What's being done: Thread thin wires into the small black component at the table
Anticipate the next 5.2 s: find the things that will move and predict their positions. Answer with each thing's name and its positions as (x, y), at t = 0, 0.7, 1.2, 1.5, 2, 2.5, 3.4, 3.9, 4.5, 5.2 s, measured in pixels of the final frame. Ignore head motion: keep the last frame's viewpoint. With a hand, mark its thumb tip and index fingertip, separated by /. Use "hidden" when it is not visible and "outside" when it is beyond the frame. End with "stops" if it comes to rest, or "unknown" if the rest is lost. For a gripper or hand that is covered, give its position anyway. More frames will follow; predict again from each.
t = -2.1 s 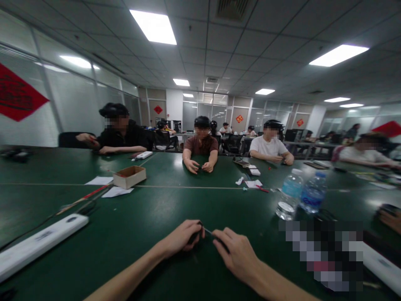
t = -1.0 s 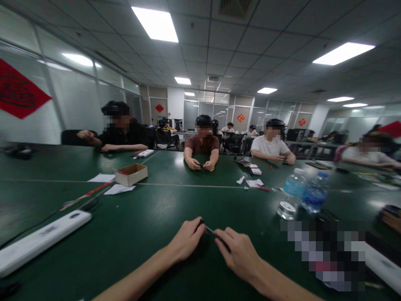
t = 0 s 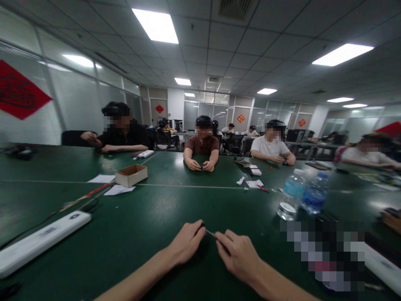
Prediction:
small black plastic component: (202, 227) (202, 230) (198, 234) (197, 234) (197, 234) (197, 234) (193, 242) (195, 240) (199, 236) (194, 243)
left hand: (206, 225)/(206, 237) (205, 220)/(206, 235) (202, 219)/(204, 237) (203, 220)/(203, 237) (201, 218)/(205, 236) (202, 218)/(207, 235) (206, 231)/(199, 248) (206, 227)/(200, 244) (206, 221)/(205, 239) (205, 230)/(201, 249)
right hand: (221, 244)/(215, 237) (221, 243)/(215, 237) (220, 244)/(214, 237) (220, 244)/(215, 238) (220, 243)/(215, 236) (220, 243)/(214, 235) (221, 253)/(214, 245) (220, 250)/(214, 242) (221, 246)/(214, 237) (221, 253)/(213, 246)

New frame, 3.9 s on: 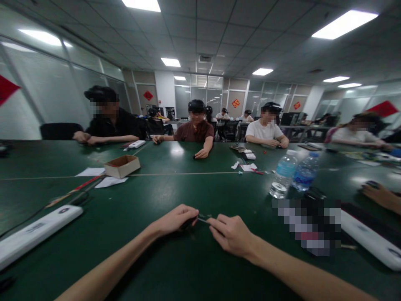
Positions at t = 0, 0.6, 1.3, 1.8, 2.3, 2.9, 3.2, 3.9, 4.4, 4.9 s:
small black-handled screwdriver: (212, 225) (213, 221) (211, 227) (211, 230) (211, 231) (206, 240) (208, 231) stops
small black plastic component: (189, 222) (193, 219) (188, 225) (187, 229) (187, 230) (187, 230) (190, 222) (189, 215) stops
left hand: (199, 210)/(195, 226) (199, 205)/(199, 221) (198, 213)/(196, 230) (198, 217)/(196, 236) (197, 218)/(197, 236) (199, 217)/(199, 236) (196, 205)/(200, 224) (195, 201)/(197, 206) (193, 200)/(197, 209) (193, 205)/(196, 211)
right hand: (214, 230)/(208, 223) (214, 226)/(209, 219) (215, 232)/(207, 226) (214, 235)/(206, 228) (214, 236)/(205, 228) (212, 243)/(203, 238) (212, 237)/(204, 232) stops

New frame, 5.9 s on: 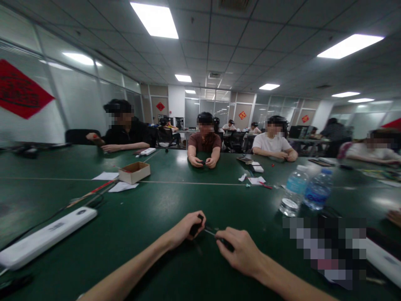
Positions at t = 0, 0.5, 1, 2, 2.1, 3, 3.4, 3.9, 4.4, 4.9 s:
small black-handled screwdriver: (219, 237) (219, 237) (220, 237) (221, 235) (221, 235) (221, 232) (222, 231) (221, 233) (220, 242) (214, 251)
small black plastic component: (196, 227) (196, 228) (196, 229) (198, 230) (198, 230) (199, 226) (200, 227) (200, 231) (196, 237) (200, 237)
left hand: (202, 221)/(205, 226) (201, 223)/(204, 227) (202, 223)/(206, 227) (203, 225)/(209, 228) (204, 223)/(209, 228) (205, 214)/(209, 225) (205, 215)/(210, 225) (207, 217)/(209, 231) (206, 226)/(205, 243) (211, 225)/(210, 244)
right hand: (221, 244)/(216, 239) (221, 243)/(216, 239) (222, 243)/(216, 238) (222, 241)/(217, 235) (222, 240)/(217, 235) (222, 236)/(218, 231) (222, 235)/(218, 230) (222, 239)/(216, 232) (222, 248)/(214, 239) (219, 257)/(211, 250)

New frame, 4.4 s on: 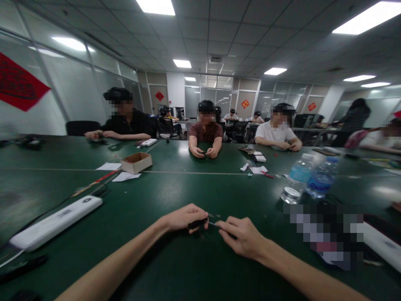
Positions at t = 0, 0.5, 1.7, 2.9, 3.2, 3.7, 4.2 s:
small black-handled screwdriver: (221, 227) (216, 236) (223, 220) (222, 221) (222, 228) (220, 232) (225, 218)
small black plastic component: (198, 223) (202, 223) (200, 214) (203, 218) (201, 224) (196, 229) (196, 206)
left hand: (208, 213)/(207, 229) (212, 212)/(211, 229) (206, 200)/(209, 215) (209, 203)/(210, 218) (210, 210)/(210, 227) (209, 221)/(205, 236) (199, 194)/(203, 203)
right hand: (224, 233)/(216, 225) (220, 241)/(213, 235) (223, 224)/(219, 219) (224, 227)/(218, 218) (226, 233)/(218, 225) (224, 239)/(215, 231) (225, 221)/(219, 218)

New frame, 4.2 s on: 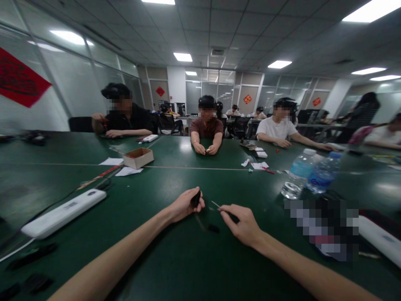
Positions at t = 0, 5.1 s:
small black-handled screwdriver: (225, 211) (220, 221)
right hand: (224, 214)/(219, 211) (222, 225)/(218, 224)

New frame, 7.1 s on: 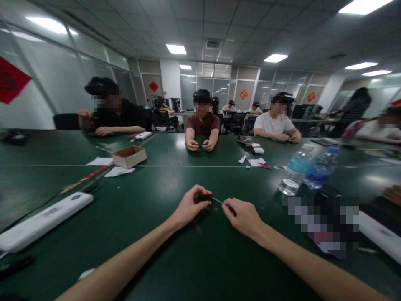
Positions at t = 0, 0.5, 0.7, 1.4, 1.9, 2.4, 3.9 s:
small black-handled screwdriver: (226, 206) (225, 207) (222, 216) (224, 208) (225, 209) (221, 217) (224, 208)
small black plastic component: (203, 199) (203, 200) (210, 210) (202, 201) stops
left hand: (210, 202)/(206, 196) (210, 204)/(208, 197) (216, 215)/(218, 209) (210, 204)/(210, 197) (209, 205)/(211, 198) (210, 204)/(210, 198) (209, 202)/(210, 195)
right hand: (225, 207)/(224, 208) (225, 208)/(224, 210) (222, 217)/(221, 218) (224, 209)/(224, 212) (225, 209)/(223, 212) (221, 219)/(220, 221) (223, 209)/(222, 212)

